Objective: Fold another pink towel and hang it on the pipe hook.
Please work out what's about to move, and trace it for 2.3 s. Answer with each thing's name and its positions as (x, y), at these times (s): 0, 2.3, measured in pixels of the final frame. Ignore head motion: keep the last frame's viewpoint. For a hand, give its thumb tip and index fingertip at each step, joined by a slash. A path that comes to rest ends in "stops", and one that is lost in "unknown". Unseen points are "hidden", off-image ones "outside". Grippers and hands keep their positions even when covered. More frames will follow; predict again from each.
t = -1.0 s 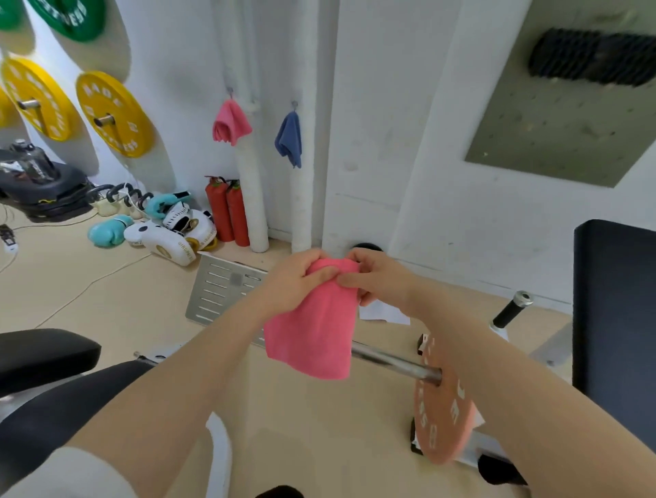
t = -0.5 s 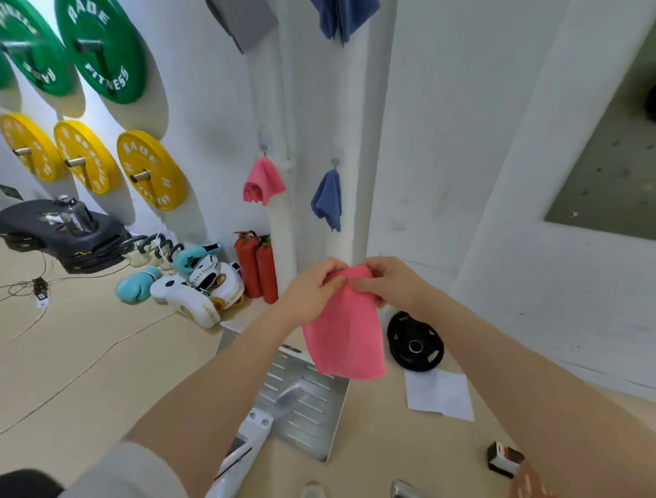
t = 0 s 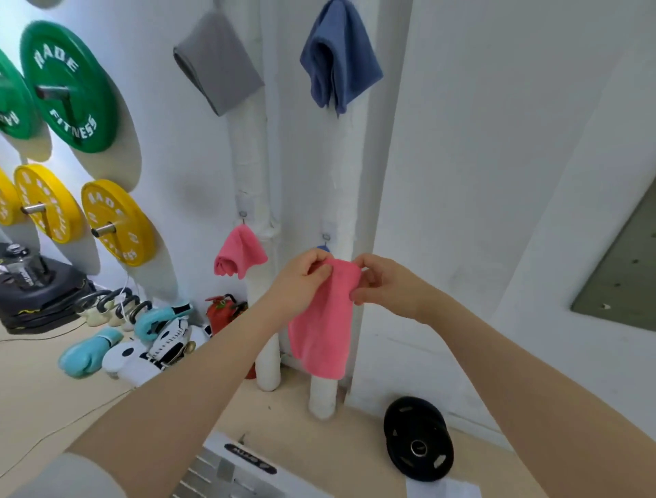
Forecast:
folded pink towel: (325, 320) outside
left hand: (329, 262)/(337, 261) outside
right hand: (351, 295)/(346, 284) outside

